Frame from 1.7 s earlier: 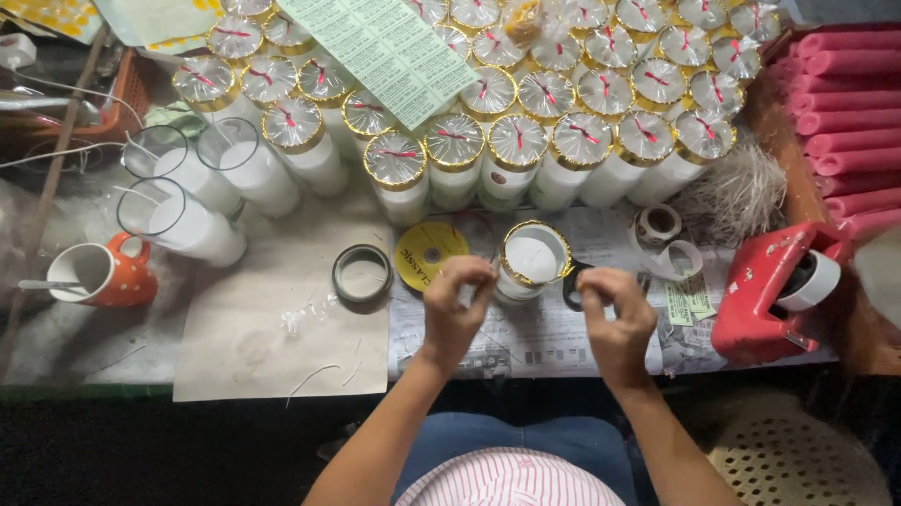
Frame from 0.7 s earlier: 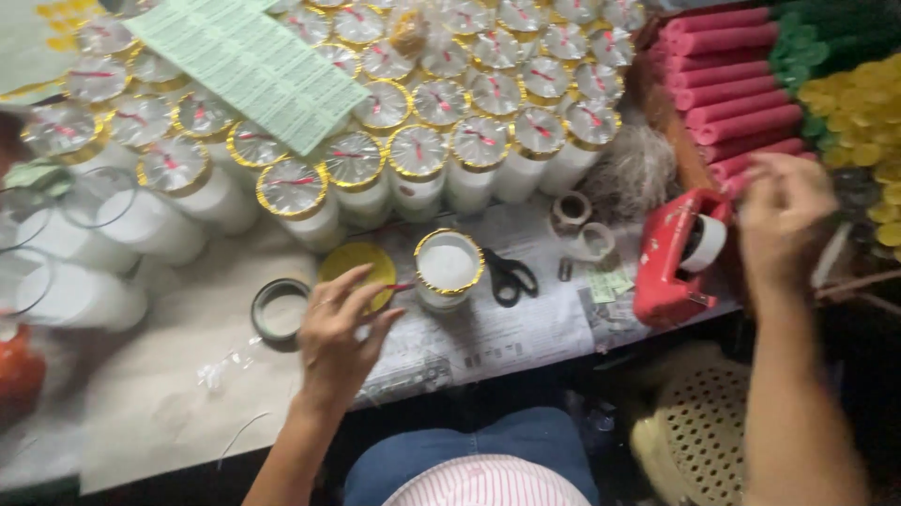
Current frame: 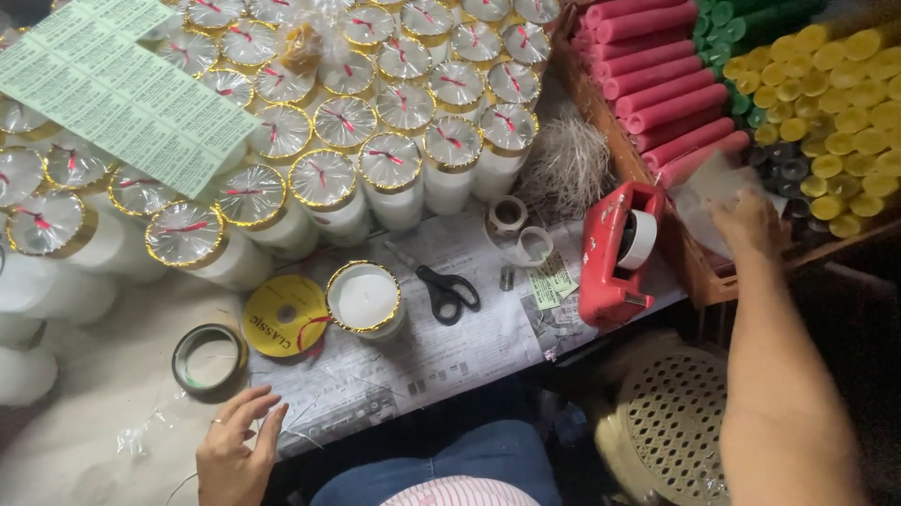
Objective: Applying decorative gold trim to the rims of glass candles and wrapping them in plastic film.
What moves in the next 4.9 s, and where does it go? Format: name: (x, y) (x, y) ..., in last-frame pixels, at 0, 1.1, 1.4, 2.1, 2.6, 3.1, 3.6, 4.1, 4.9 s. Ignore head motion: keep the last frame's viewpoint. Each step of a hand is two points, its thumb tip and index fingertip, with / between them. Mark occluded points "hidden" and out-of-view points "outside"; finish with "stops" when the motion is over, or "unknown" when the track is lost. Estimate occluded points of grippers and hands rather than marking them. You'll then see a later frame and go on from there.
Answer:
clear plastic film bag: (721, 197) (783, 179) (824, 155) (590, 298) (428, 361) (363, 471) (380, 463) (339, 455) (389, 427)
left hand: (282, 412)/(277, 399) (285, 411)/(280, 400) (280, 414)/(276, 403) (565, 335)/(560, 229) (324, 373)/(326, 387) (333, 460)/(308, 491) (355, 457)/(345, 472) outside (354, 457)/(363, 434)
right hand: (707, 203)/(733, 195) (872, 134)/(860, 144) (876, 115)/(842, 125) (571, 279)/(565, 269) (506, 285)/(501, 269) (391, 438)/(391, 441) outside/(390, 401) (387, 439)/(374, 404) (405, 403)/(428, 404)

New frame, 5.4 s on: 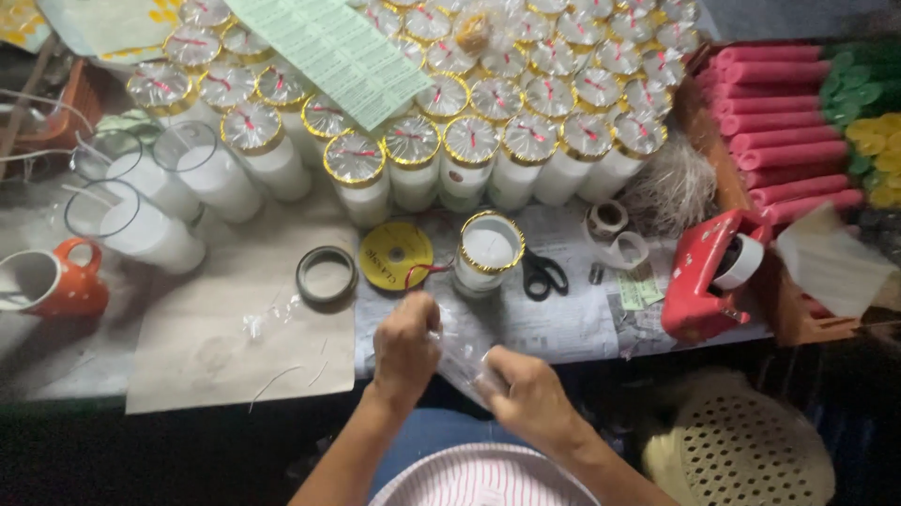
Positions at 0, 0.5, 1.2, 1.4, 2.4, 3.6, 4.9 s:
gold-rimmed white glass candle: (487, 252) (487, 252) (568, 269) (567, 267) (493, 263) (492, 278) (492, 278)
clear plastic film bag: (462, 363) (454, 324) (478, 304) (504, 298) (476, 283) (495, 241) (513, 257)
left hand: (416, 327)/(431, 329) (401, 327)/(423, 326) (435, 316)/(452, 290) (465, 299)/(472, 284) (457, 273)/(448, 236) (452, 243)/(472, 192) (507, 265)/(493, 263)
right hand: (481, 384)/(501, 387) (508, 293)/(502, 258) (592, 281)/(633, 246) (589, 295)/(646, 262) (474, 275)/(499, 215) (551, 260)/(526, 215) (535, 284)/(529, 271)

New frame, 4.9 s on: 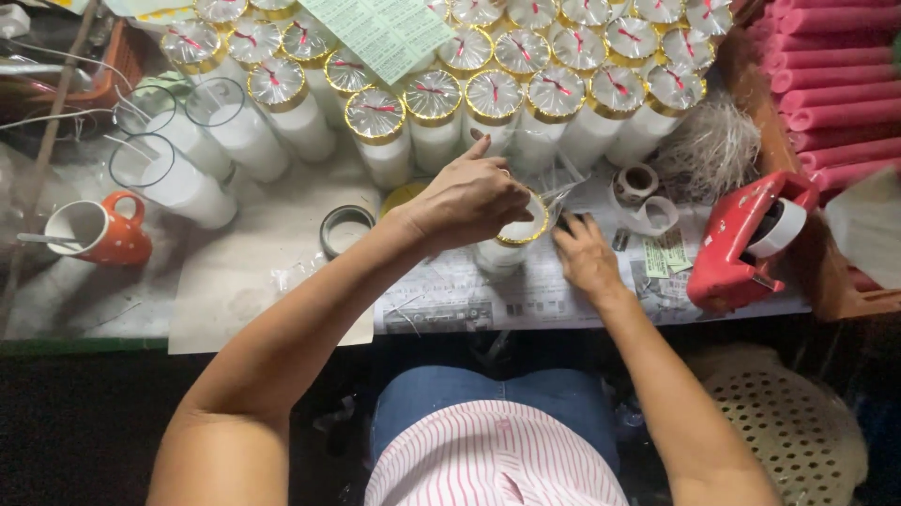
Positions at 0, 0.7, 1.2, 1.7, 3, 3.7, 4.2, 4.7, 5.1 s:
gold-rimmed white glass candle: (510, 236) (514, 250) (509, 250) (513, 252) (515, 250) (514, 250) (516, 251) (514, 256) (512, 238)
clear plastic film bag: (532, 211) (519, 232) (483, 249) (488, 254) (507, 250) (506, 252) (507, 253) (510, 256) (509, 238)
left hand: (526, 218)/(511, 216) (545, 158)/(542, 194) (406, 210)/(421, 233) (416, 284)/(410, 276) (480, 260)/(473, 239) (478, 246)/(467, 245) (470, 240)/(487, 225) (478, 291)/(493, 240) (473, 271)/(486, 222)
right hand: (556, 246)/(551, 233) (555, 280)/(556, 266) (601, 244)/(595, 239) (602, 242)/(598, 239) (555, 255)/(555, 227) (557, 246)/(563, 246) (564, 237)/(570, 240) (623, 237)/(622, 237) (785, 273)/(780, 279)

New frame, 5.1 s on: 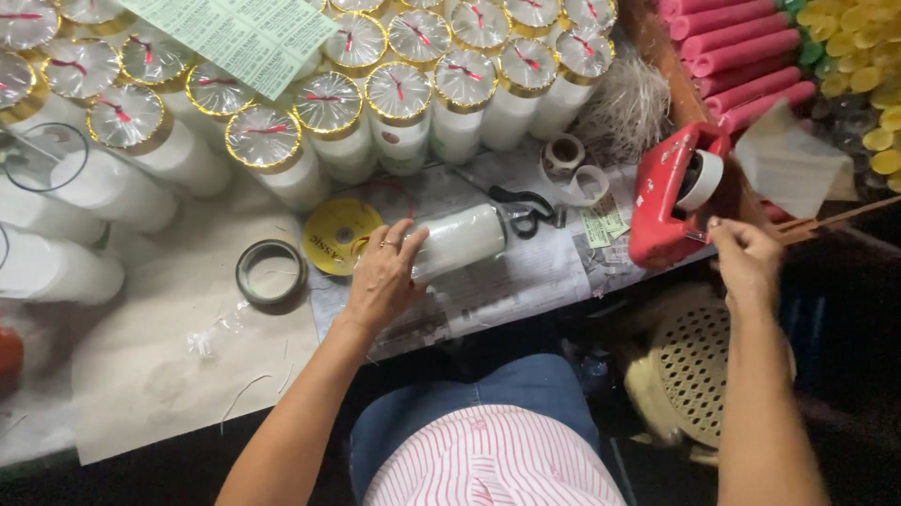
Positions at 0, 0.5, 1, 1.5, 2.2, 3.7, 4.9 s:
left hand: (420, 283)/(422, 231) (427, 283)/(425, 230) (423, 287)/(426, 234) (424, 284)/(427, 231) (423, 286)/(426, 235) (418, 290)/(404, 234) (489, 218)/(467, 214)
right hand: (715, 221)/(711, 227) (726, 236)/(726, 236) (581, 249)/(581, 240) (490, 218)/(491, 208) (550, 172)/(551, 161) (436, 259)/(430, 247) (460, 266)/(460, 276)

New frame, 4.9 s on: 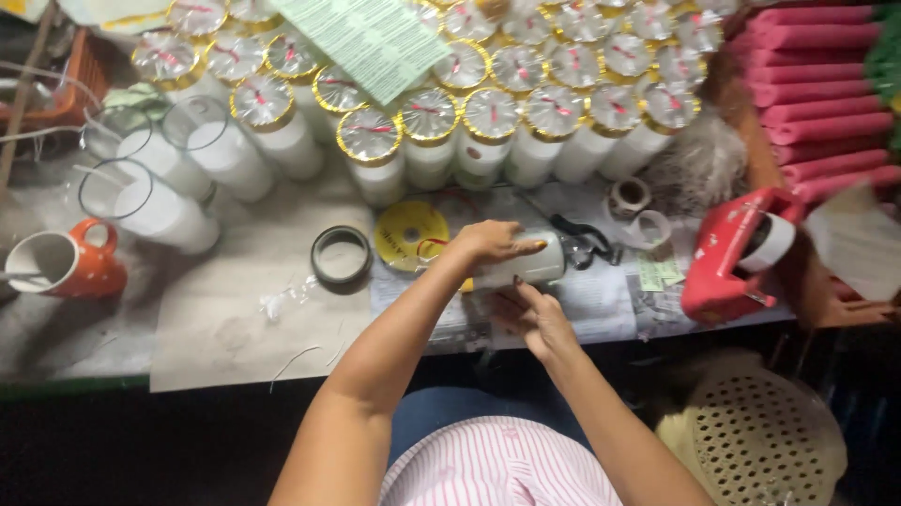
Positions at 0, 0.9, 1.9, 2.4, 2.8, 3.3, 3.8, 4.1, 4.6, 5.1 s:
gold-rimmed white glass candle: (517, 263) (508, 250) (508, 242) (514, 242) (518, 242) (514, 245) (508, 244) (512, 240) stops
clear plastic film bag: (512, 264) (505, 259) (507, 249) (514, 248) (522, 248) (514, 252) (508, 248) (512, 242) (512, 244) (518, 247)
left hand: (546, 238)/(523, 233) (502, 229)/(499, 187) (519, 242)/(516, 222) (522, 242)/(519, 227) (524, 240)/(519, 225) (521, 239)/(514, 232) (518, 237)/(515, 230) stops
right hand: (511, 277)/(508, 288) (512, 279)/(554, 222) (566, 232)/(565, 221) (759, 279)/(758, 283) (782, 301)/(780, 300) (640, 268)/(638, 265) (522, 251)/(532, 242) (514, 234)/(525, 209) (675, 202)/(675, 197) (765, 272)/(765, 274)

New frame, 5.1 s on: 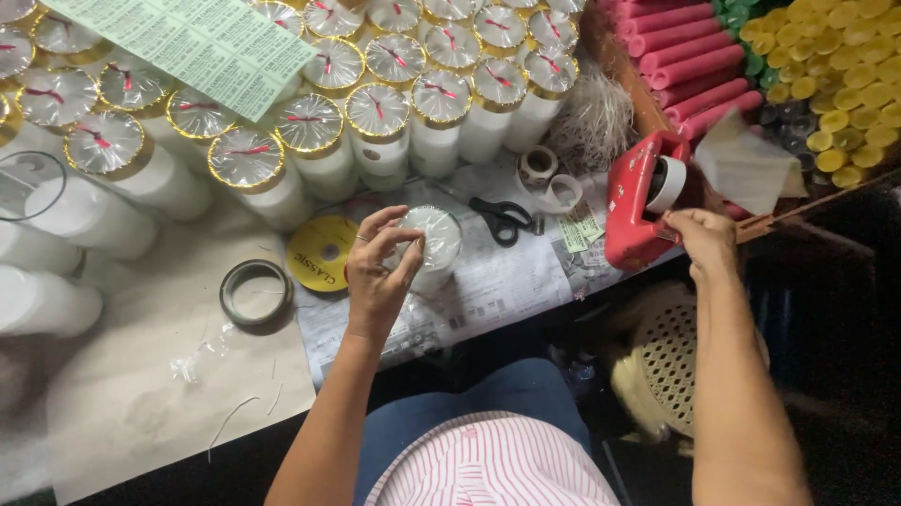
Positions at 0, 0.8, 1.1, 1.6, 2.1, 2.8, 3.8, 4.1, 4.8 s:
gold-rimmed white glass candle: (427, 246) (426, 252) (418, 256) (425, 251) (468, 275) (446, 244) (438, 243) stops
clear plastic film bag: (427, 253) (426, 260) (415, 264) (422, 257) (463, 277) (446, 235) (437, 224) stops
left hand: (422, 242)/(424, 237) (421, 240)/(421, 235) (385, 252)/(380, 228) (401, 279)/(388, 252) (426, 254)/(466, 261) (467, 288)/(420, 222) (419, 253)/(367, 176) (343, 329)/(335, 308) (348, 326)/(346, 307)
right hand: (669, 214)/(669, 216) (520, 247)/(512, 247) (438, 243)/(431, 244) (409, 245)/(392, 189) (468, 222)/(450, 240) (475, 194)/(478, 196) (506, 195)/(485, 139) (607, 94)/(593, 85) (671, 6)/(664, 5)

